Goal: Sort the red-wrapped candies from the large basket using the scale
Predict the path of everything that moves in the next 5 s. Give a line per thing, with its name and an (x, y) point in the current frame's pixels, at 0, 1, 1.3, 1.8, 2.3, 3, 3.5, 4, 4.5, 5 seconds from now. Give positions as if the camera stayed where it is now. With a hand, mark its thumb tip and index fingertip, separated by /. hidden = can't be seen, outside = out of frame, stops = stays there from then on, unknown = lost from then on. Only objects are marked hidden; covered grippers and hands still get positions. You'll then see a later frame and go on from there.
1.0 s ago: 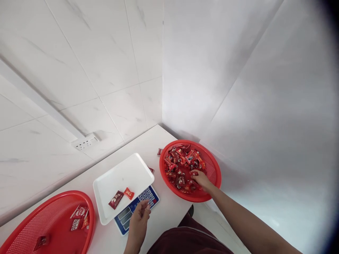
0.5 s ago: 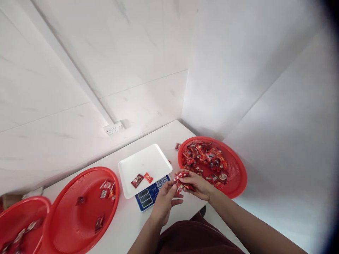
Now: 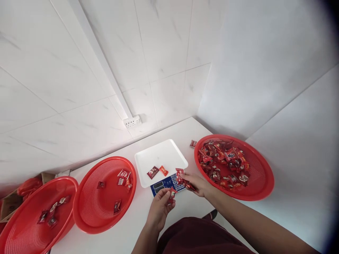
red and white patterned candy packet: (180, 176) (161, 172) (161, 172) (159, 165) stops
small red candy: (172, 195) (164, 200) (161, 200) (160, 198) (167, 192) (184, 184) (189, 181) (189, 181) (188, 183) (187, 188)
left hand: (171, 190)/(170, 190) (161, 195)/(162, 196) (159, 196)/(160, 197) (158, 195)/(157, 197) (166, 191)/(164, 189) (184, 181)/(181, 180) (187, 178)/(185, 178) (187, 179)/(185, 178) (186, 180)/(185, 179) (184, 180)/(185, 183)
right hand: (178, 173)/(180, 176) (164, 178)/(164, 174) (161, 178)/(163, 177) (164, 172)/(165, 172) unknown

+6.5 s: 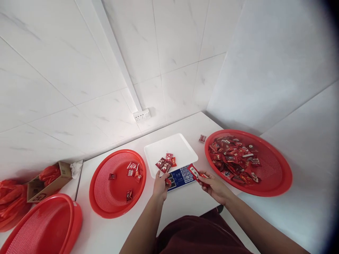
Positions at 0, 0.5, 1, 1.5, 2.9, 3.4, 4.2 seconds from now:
small red candy: (168, 182) (170, 195) (163, 198) (157, 201) (166, 177) (180, 192) (183, 192)
red candy packet with white label: (195, 173) (180, 185) (170, 174) (161, 186) (160, 153) stops
small orange-red candy: hidden (186, 191) (198, 192) (203, 201) (188, 177) (191, 187) (193, 186)
left hand: (168, 173)/(161, 169) (175, 178)/(176, 182) (166, 172)/(165, 176) (157, 184)/(157, 187) (164, 164)/(166, 166) (189, 196)/(183, 191) (186, 193)/(183, 199)
right hand: (196, 177)/(200, 173) (183, 185)/(183, 182) (183, 170)/(182, 171) (206, 207)/(202, 199) (187, 172)/(185, 173) (184, 192)/(184, 191) (185, 189)/(188, 192)

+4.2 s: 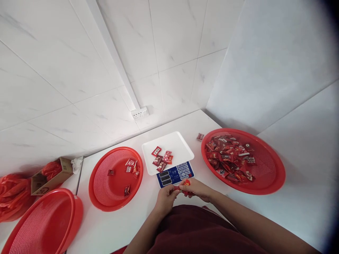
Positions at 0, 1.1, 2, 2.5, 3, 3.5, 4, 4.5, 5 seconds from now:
small red candy: (177, 188) (181, 171) (179, 166) (179, 165) (172, 159) (200, 152) hidden hidden hidden
small orange-red candy: (186, 183) (190, 171) (189, 168) (188, 168) (181, 162) (211, 158) hidden hidden hidden
dark red candy with gold print: hidden hidden hidden hidden hidden hidden hidden (207, 146) (160, 153)
left hand: (179, 189)/(177, 195) (167, 182)/(167, 183) (163, 184)/(162, 184) (163, 184)/(163, 184) (163, 185)/(162, 185) (163, 187)/(162, 184) (168, 184)/(167, 182) (165, 186)/(165, 185) (161, 185)/(161, 185)
right hand: (178, 186)/(181, 189) (183, 170)/(185, 174) (182, 166)/(183, 167) (182, 165)/(182, 167) (176, 159)/(176, 161) (204, 154)/(203, 154) (217, 151)/(218, 144) (205, 148)/(206, 142) (177, 154)/(175, 148)

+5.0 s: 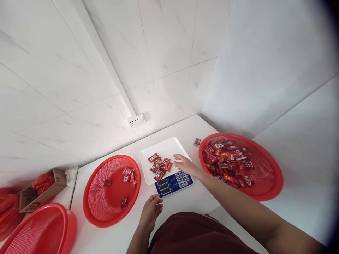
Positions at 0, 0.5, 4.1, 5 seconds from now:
blue digital scale with white tray: (167, 166) (167, 166) (175, 167) (177, 170)
left hand: (160, 196)/(159, 195) (145, 188)/(146, 190) (164, 191)/(165, 180) (164, 195)/(165, 182)
right hand: (174, 162)/(173, 156) (207, 175)/(201, 163) (196, 184)/(190, 174) (198, 192)/(190, 177)

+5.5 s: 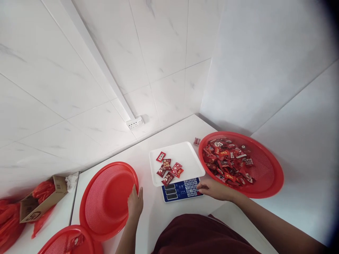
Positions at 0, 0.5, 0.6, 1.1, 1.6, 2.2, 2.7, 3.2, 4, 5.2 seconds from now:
red plastic mesh basket: (110, 200) (123, 184) stops
dark red candy packet: (162, 171) (162, 171) (162, 171) (162, 170) (153, 170) (141, 169) stops
dark red candy packet: (168, 179) (168, 179) (168, 179) (168, 179) (168, 179) (169, 177) (146, 181) stops
red candy packet with white label: (161, 157) (161, 157) (161, 157) (161, 157) (161, 157) (161, 157) (161, 157) (161, 157) (161, 157) (179, 182)
dark red candy with gold print: (167, 164) (167, 164) (167, 164) (167, 164) (167, 164) (167, 164) (167, 164) (173, 168) (127, 180) (127, 180)
left hand: (141, 189)/(135, 184) (152, 182)/(150, 175) (158, 178)/(157, 171) (163, 172)/(164, 166) (145, 177)/(145, 173) (167, 178)/(169, 177) (162, 171)/(161, 165) (172, 173)/(173, 163) (155, 163)/(154, 161) (181, 184)/(183, 188)
right hand: (199, 191)/(198, 193) (192, 180)/(187, 176) (192, 176)/(187, 172) (197, 175)/(191, 170) (199, 176)/(193, 171) (200, 179)/(194, 174) (195, 179)/(189, 174) (189, 177)/(186, 170) (187, 180)/(185, 178) (179, 180)/(185, 183)

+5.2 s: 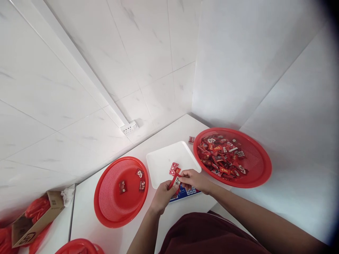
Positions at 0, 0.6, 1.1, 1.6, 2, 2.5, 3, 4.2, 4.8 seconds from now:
small orange-red candy: (177, 171) (177, 171) (177, 171) (177, 171) (177, 171) (179, 170) (184, 168) hidden hidden
red and white patterned candy packet: (174, 169) (174, 169) (174, 169) (174, 169) (174, 169) (175, 165) (178, 167) (131, 179) (131, 179)
red candy packet with white label: (176, 181) (181, 178) (185, 177) (186, 176) (135, 180) (138, 191) stops
left hand: (179, 183)/(181, 187) (177, 173)/(180, 174) (181, 174)/(182, 176) (185, 173)/(185, 176) (143, 176)/(141, 174) (180, 171)/(180, 164) (182, 170)/(178, 164) (140, 180)/(144, 177) (155, 177)/(157, 173)
right hand: (177, 179)/(182, 182) (182, 179)/(181, 180) (185, 174)/(186, 177) (187, 173)/(191, 177) (191, 173)/(189, 172) (197, 177)/(194, 175) (182, 173)/(180, 171) (219, 162)/(231, 155) (234, 157)/(235, 153)

